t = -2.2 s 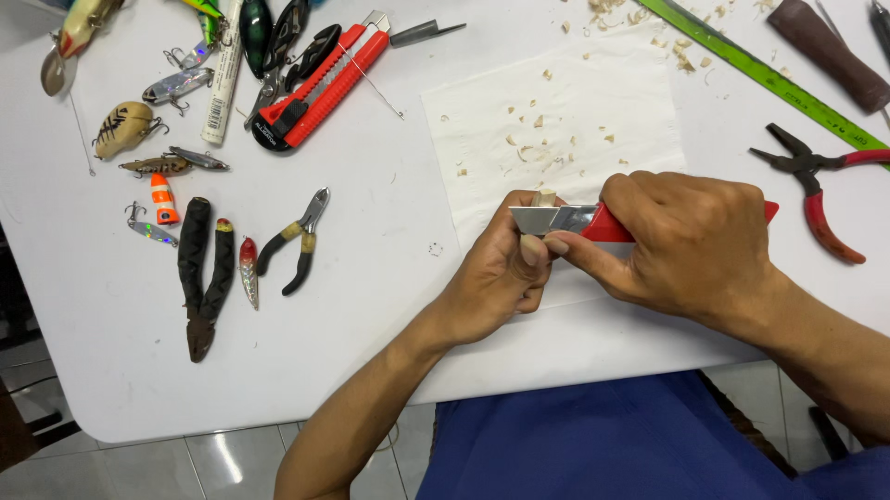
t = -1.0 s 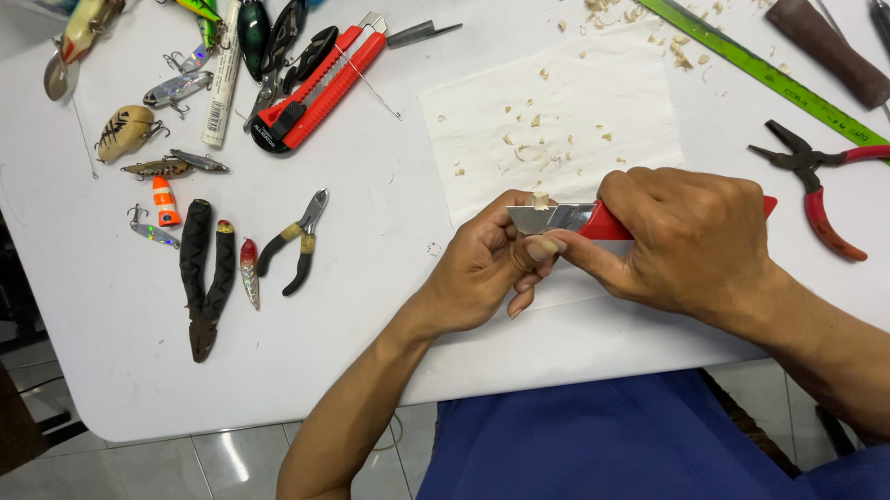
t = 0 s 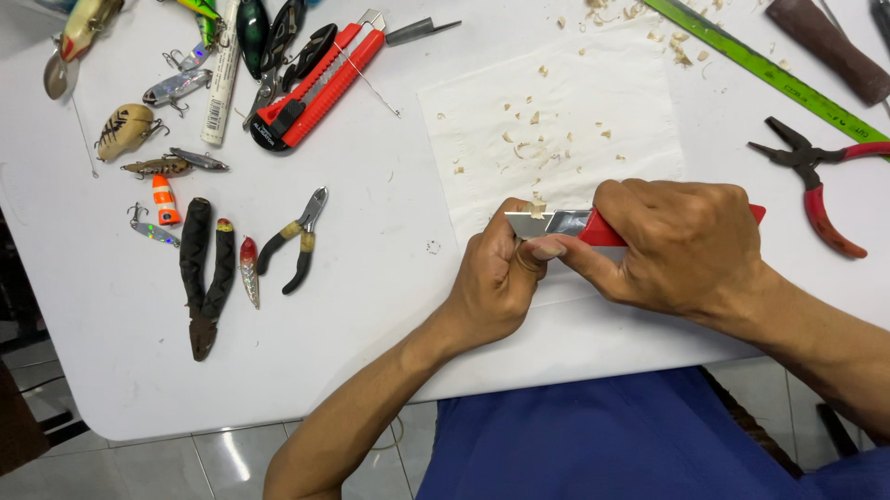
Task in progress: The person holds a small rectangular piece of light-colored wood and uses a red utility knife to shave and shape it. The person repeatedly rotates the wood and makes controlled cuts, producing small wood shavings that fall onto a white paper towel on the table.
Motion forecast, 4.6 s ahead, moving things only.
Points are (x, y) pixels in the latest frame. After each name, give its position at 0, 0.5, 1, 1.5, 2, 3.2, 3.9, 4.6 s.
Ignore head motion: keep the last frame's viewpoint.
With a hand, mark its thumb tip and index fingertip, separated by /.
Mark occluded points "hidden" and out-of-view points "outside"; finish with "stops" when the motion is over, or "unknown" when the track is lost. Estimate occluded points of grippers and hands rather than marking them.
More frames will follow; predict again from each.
small light-colored wood piece: (530, 232) (529, 226) (523, 219) (513, 231) (516, 236) (523, 246) (521, 239) (501, 237)
red utility knife with extended blade: (633, 225) (631, 224) (631, 221) (658, 182) (627, 227) (625, 230) (624, 226) (653, 184)
left hand: (544, 241)/(547, 241) (548, 229)/(544, 241) (547, 216)/(507, 244) (592, 273)/(510, 250) (588, 288)/(526, 255) (566, 263)/(553, 256) (561, 256)/(567, 273) (563, 308)/(495, 257)
right hand: (545, 246)/(632, 241) (544, 239)/(629, 240) (543, 230)/(629, 235) (576, 191)/(662, 194) (549, 252)/(625, 239) (540, 260)/(628, 246) (544, 247)/(624, 238) (584, 188)/(674, 202)

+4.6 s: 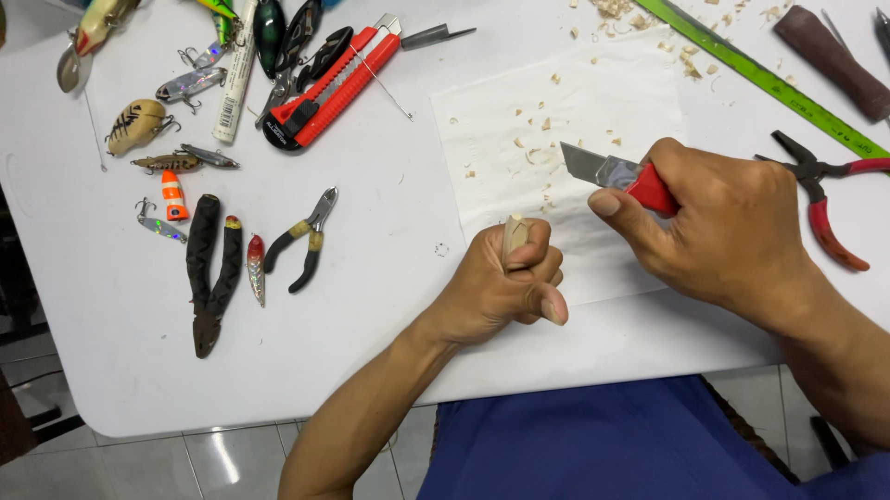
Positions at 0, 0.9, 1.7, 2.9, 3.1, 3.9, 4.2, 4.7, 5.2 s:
small light-colored wood piece: (515, 240) (527, 240) (532, 242) (530, 242) (527, 243) (523, 242) (530, 245) stops
red utility knife with extended blade: (663, 192) (627, 233) (629, 234) (634, 236) (637, 237) (630, 241) (631, 239) (636, 239) (640, 239)
left hand: (575, 311)/(507, 259) (603, 293)/(532, 257) (598, 278)/(538, 269) (599, 274)/(548, 293) (599, 275)/(542, 280) (600, 326)/(536, 265) (606, 317)/(549, 264) (611, 306)/(573, 309) (611, 298)/(580, 302)
right hand: (596, 194)/(683, 210) (554, 257)/(630, 245) (551, 257)/(630, 247) (553, 249)/(634, 251) (553, 252)/(639, 249) (554, 264)/(629, 251) (553, 260)/(633, 251) stops

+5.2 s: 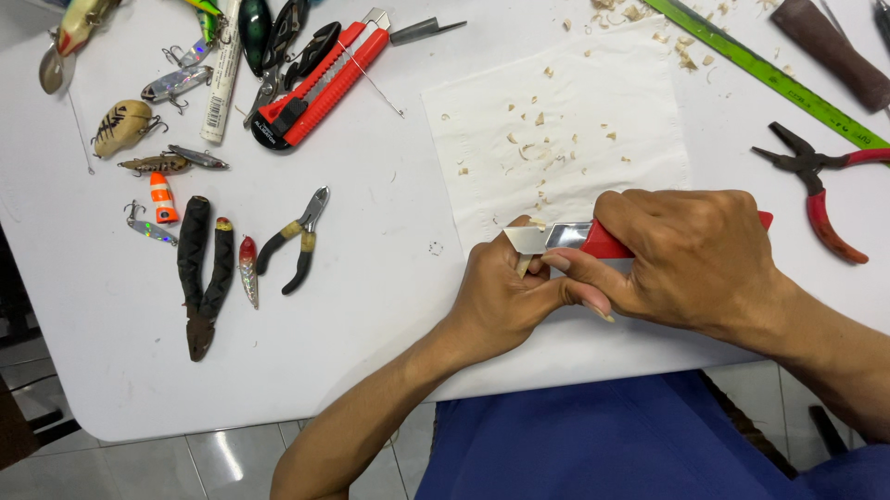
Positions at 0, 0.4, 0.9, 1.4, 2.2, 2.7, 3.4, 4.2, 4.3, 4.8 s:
small light-colored wood piece: (527, 250) (517, 252) (512, 245) (490, 217) (511, 232) (510, 234) (524, 253) stops
red utility knife with extended blade: (636, 236) (659, 208) (668, 191) (674, 177) (642, 205) (624, 218) (622, 236) stops
left hand: (606, 296)/(575, 301) (567, 260)/(511, 282) (557, 298)/(512, 267) (510, 210)/(501, 230) (553, 261)/(542, 236) (551, 268)/(535, 231) (558, 306)/(534, 271) (593, 300)/(553, 297) (590, 297)/(554, 300) (575, 276)/(590, 293)
right hand: (552, 253)/(635, 250) (578, 215)/(670, 227) (593, 198)/(679, 207) (615, 180)/(682, 194) (576, 217)/(639, 219) (565, 236)/(627, 227) (545, 263)/(620, 247) (547, 272)/(633, 256) (543, 271)/(632, 256) (542, 265)/(635, 254)

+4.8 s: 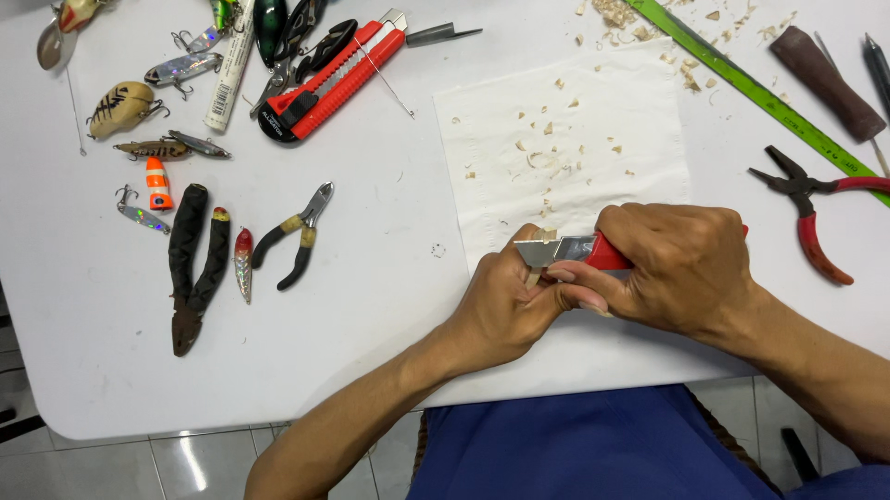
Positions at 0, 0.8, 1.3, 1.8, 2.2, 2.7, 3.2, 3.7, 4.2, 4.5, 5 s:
small light-colored wood piece: (538, 258) (535, 259) (533, 260) (524, 252) (527, 254) (533, 254) (536, 259) (531, 259) (540, 276) (542, 266) (533, 238)
red utility knife with extended blade: (630, 249) (632, 249) (633, 249) (658, 216) (632, 242) (626, 247) (631, 250) (630, 250) (678, 203) (678, 206) (668, 186)
left hand: (582, 284)/(596, 300) (584, 275)/(538, 303) (579, 276)/(529, 303) (606, 309)/(523, 277) (605, 321)/(577, 251) (603, 310)/(542, 273) (612, 310)/(536, 321) (603, 291)/(524, 304) (611, 353)/(527, 292) (612, 348)/(546, 284) (556, 240)/(544, 235)
right hand: (550, 271)/(642, 264) (554, 266)/(637, 262) (558, 262)/(640, 261) (596, 215)/(672, 232) (564, 268)/(635, 257) (549, 268)/(629, 259) (551, 271)/(639, 268) (554, 261)/(636, 263) (612, 196)/(696, 226) (614, 205)/(690, 227) (622, 189)/(638, 195)

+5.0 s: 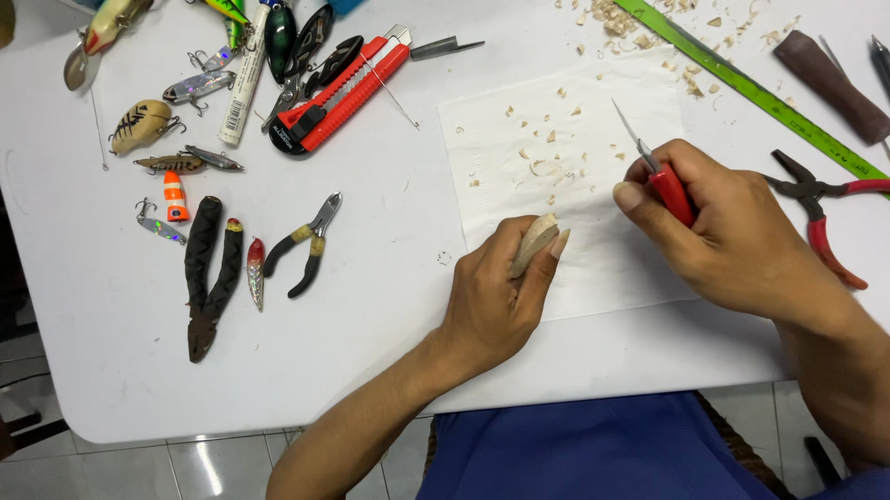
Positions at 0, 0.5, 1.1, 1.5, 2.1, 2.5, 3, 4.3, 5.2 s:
small light-colored wood piece: (534, 244) (553, 253) (549, 255) (544, 252) (564, 244) (576, 243) (572, 260) (544, 261) (542, 266)
red utility knife with extended blade: (669, 190) (635, 205) (652, 203) (642, 214) (655, 208) (661, 203) (653, 213) (645, 255) (646, 260)
left hand: (557, 246)/(545, 241) (561, 256)/(570, 238) (528, 251)/(564, 224) (531, 245)/(558, 216) (563, 244)/(567, 214) (585, 267)/(575, 203) (588, 283)/(594, 204) (601, 310)/(570, 265) (584, 294)/(560, 266)
right hand: (623, 194)/(640, 200) (584, 221)/(574, 218) (602, 209)/(585, 202) (574, 268)/(574, 221) (583, 254)/(586, 215) (591, 239)/(588, 215) (594, 255)/(577, 225) (573, 276)/(635, 263) (574, 277)/(641, 272)

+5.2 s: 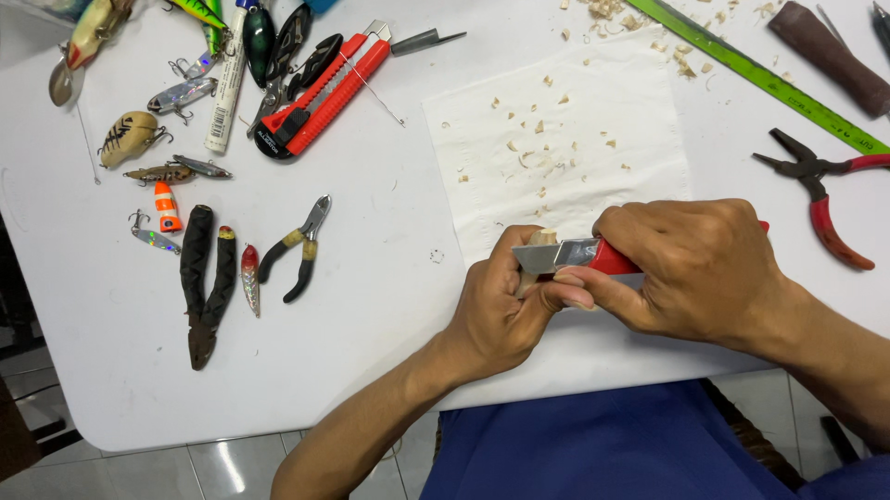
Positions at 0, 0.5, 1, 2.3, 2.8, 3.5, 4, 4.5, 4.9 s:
red utility knife with extended blade: (640, 250) (639, 249) (647, 227) (634, 249) (631, 243) stops
left hand: (577, 288)/(553, 260) (562, 275)/(566, 272) (596, 312)/(525, 270) (585, 288)/(538, 274) (596, 305)/(539, 264) (584, 298)/(544, 261) (602, 315)/(536, 266) (587, 307)/(542, 251) (586, 305)/(537, 256)
right hand: (567, 271)/(635, 263) (553, 274)/(640, 265) (582, 234)/(651, 238) (552, 266)/(634, 264) (560, 264)/(631, 254) (555, 266)/(627, 259) (562, 264)/(633, 254) (555, 270)/(628, 259) (550, 267)/(629, 260)

